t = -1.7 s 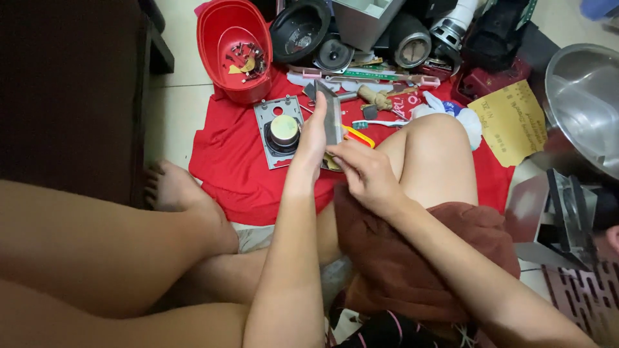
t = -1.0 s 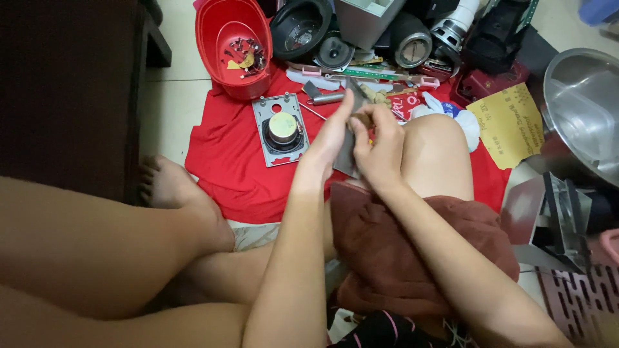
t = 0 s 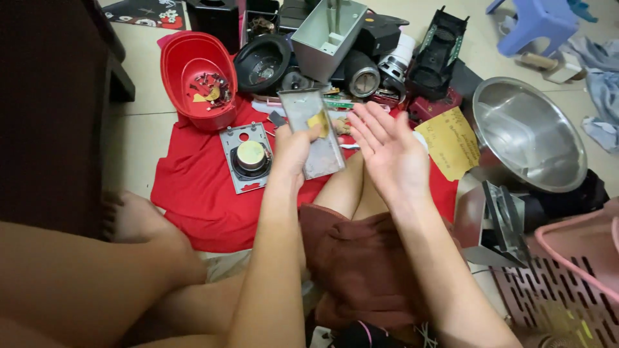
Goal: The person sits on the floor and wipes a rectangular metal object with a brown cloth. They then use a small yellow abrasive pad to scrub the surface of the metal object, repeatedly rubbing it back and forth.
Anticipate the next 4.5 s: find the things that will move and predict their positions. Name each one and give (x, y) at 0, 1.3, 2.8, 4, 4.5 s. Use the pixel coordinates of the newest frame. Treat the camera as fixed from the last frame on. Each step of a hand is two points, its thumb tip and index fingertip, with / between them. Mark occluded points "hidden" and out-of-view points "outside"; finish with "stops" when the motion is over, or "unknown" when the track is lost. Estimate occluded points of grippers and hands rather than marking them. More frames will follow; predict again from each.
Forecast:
rectangular metal mesh grille: (312, 132) (313, 140) (272, 130) stops
small yellow and gray sandpaper piece: (318, 124) (322, 134) (443, 82) (426, 82) (407, 83)
left hand: (322, 126)/(314, 121) (318, 143)/(314, 125) (290, 117)/(274, 125) (278, 113)/(271, 125) (278, 108)/(282, 123)
right hand: (397, 114)/(370, 102) (337, 130)/(360, 151) (448, 84)/(449, 92) (434, 84)/(436, 89) (412, 88)/(419, 88)

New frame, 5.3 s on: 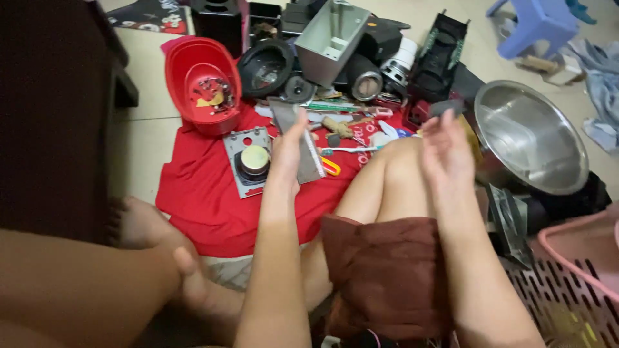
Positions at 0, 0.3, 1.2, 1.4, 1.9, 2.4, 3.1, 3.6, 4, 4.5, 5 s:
rectangular metal mesh grille: (299, 141) (368, 148) (338, 141) (334, 153) (331, 160) (313, 161) (304, 155) stops
small yellow and gray sandpaper piece: (445, 108) (401, 150) (376, 143) (375, 143) (326, 167) (323, 163) (316, 165) (309, 181) (310, 176) stops
left hand: (303, 114)/(307, 130) (387, 161)/(376, 147) (354, 147)/(342, 135) (336, 152)/(331, 136) (340, 131)/(342, 141) (306, 114)/(322, 131) (289, 111)/(305, 114) stops
right hand: (452, 111)/(452, 120) (399, 156)/(403, 154) (368, 142)/(372, 143) (364, 148)/(373, 143) (322, 176)/(329, 183) (322, 176)/(330, 177) (317, 181)/(322, 188) (310, 191)/(317, 199) (312, 189)/(318, 196) stops

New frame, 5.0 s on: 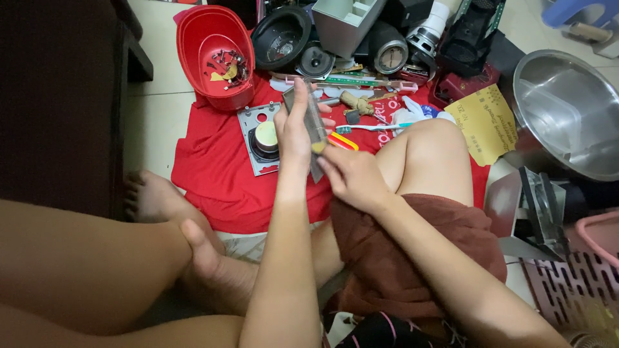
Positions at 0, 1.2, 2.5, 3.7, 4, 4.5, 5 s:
rectangular metal mesh grille: (313, 130) (323, 142) (321, 143) (320, 140) (326, 132) (337, 147) (326, 148)
small yellow and gray sandpaper piece: (318, 148) (355, 120) (344, 120) (341, 113) (347, 105) (332, 106) (329, 127)
large yellow sandpaper sheet: (483, 124) (483, 124) (501, 123) (483, 67) (411, 108) stops
left hand: (295, 82)/(315, 89) (346, 110)/(338, 107) (333, 127)/(336, 109) (330, 121)/(331, 104) (347, 113)/(333, 104) (307, 75)/(333, 90) (321, 77)/(346, 96)
right hand: (321, 164)/(328, 171) (366, 121)/(362, 119) (448, 101)/(445, 94) (548, 68)/(530, 62) (390, 84)/(393, 87) (330, 103)/(335, 104) (328, 134)/(326, 139)

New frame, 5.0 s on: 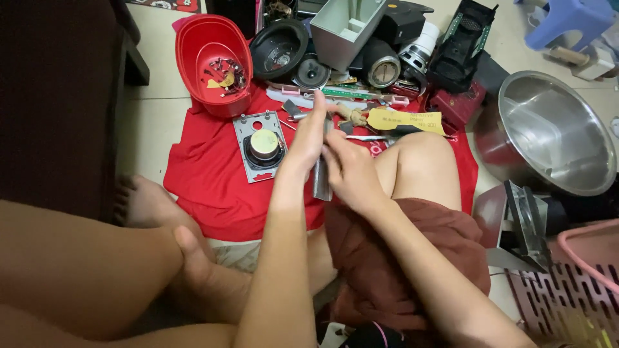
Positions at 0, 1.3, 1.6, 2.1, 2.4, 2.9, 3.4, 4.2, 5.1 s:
rectangular metal mesh grille: (323, 158) (325, 168) (320, 167) (325, 172) (321, 171) (323, 171) (319, 171) stops
small yellow and gray sandpaper piece: (327, 138) (331, 145) (323, 158) (332, 146) (327, 153) (333, 142) (328, 149) (335, 132) (332, 135)
left hand: (320, 90)/(343, 108) (324, 103)/(341, 126) (327, 102)/(344, 126) (339, 107)/(350, 133) (334, 107)/(345, 131) (338, 107)/(349, 129) (351, 106)/(350, 133) (347, 108)/(346, 133) (343, 109)/(342, 133)
right hand: (326, 145)/(323, 149) (326, 153)/(325, 154) (319, 162)/(318, 164) (327, 154)/(326, 154) (320, 158)/(321, 158) (328, 148)/(328, 149) (322, 154)/(322, 155) (330, 140)/(329, 140) (325, 144)/(323, 143)

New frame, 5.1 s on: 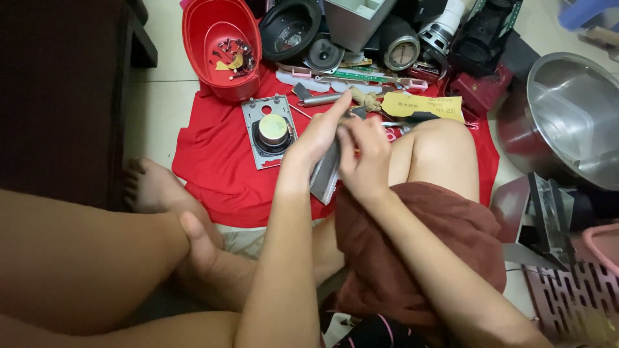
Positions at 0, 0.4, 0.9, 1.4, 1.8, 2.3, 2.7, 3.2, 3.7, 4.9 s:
rectangular metal mesh grille: (329, 161) (329, 162) (323, 162) (335, 170) (336, 169) (318, 143) (322, 158) (327, 167) (333, 170) (309, 140)
small yellow and gray sandpaper piece: (345, 121) (345, 119) (334, 134) (354, 129) (355, 124) (320, 165) (327, 150) (341, 143) (353, 126) (369, 115)
left hand: (358, 93)/(356, 119) (358, 94)/(356, 123) (346, 96)/(347, 123) (354, 106)/(361, 131) (353, 104)/(362, 133) (318, 82)/(329, 109) (337, 89)/(341, 115) (356, 103)/(353, 132) (354, 107)/(355, 136) (285, 81)/(319, 118)
right hand: (338, 131)/(335, 130) (340, 127)/(338, 126) (329, 140)/(329, 142) (351, 127)/(349, 133) (349, 127)/(346, 130) (317, 166)/(316, 169) (323, 150)/(323, 151) (338, 141)/(335, 142) (345, 133)/(345, 133) (378, 113)/(374, 112)

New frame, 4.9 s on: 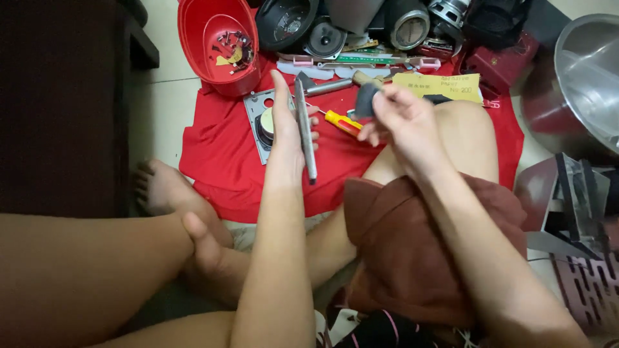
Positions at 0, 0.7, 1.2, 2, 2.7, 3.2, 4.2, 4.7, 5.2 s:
rectangular metal mesh grille: (306, 130) (330, 132) (338, 130) (325, 128) (323, 130) (323, 139) (320, 115) (327, 143) (324, 127)
small yellow and gray sandpaper piece: (367, 101) (341, 122) (351, 111) (333, 142) (325, 146) (327, 129) (323, 144) (346, 113) (325, 133)
left hand: (276, 69)/(317, 107) (324, 91)/(323, 96) (331, 85)/(332, 91) (319, 88)/(321, 93) (312, 90)/(314, 95) (311, 88)/(315, 97) (303, 82)/(309, 82) (315, 103)/(325, 105) (308, 96)/(319, 98)
right hand: (376, 98)/(372, 97) (339, 120)/(346, 104) (345, 111)/(355, 103) (330, 136)/(339, 122) (321, 137)/(329, 124) (322, 127)/(330, 114) (319, 135)/(328, 126) (336, 110)/(344, 105) (319, 123)/(327, 115)

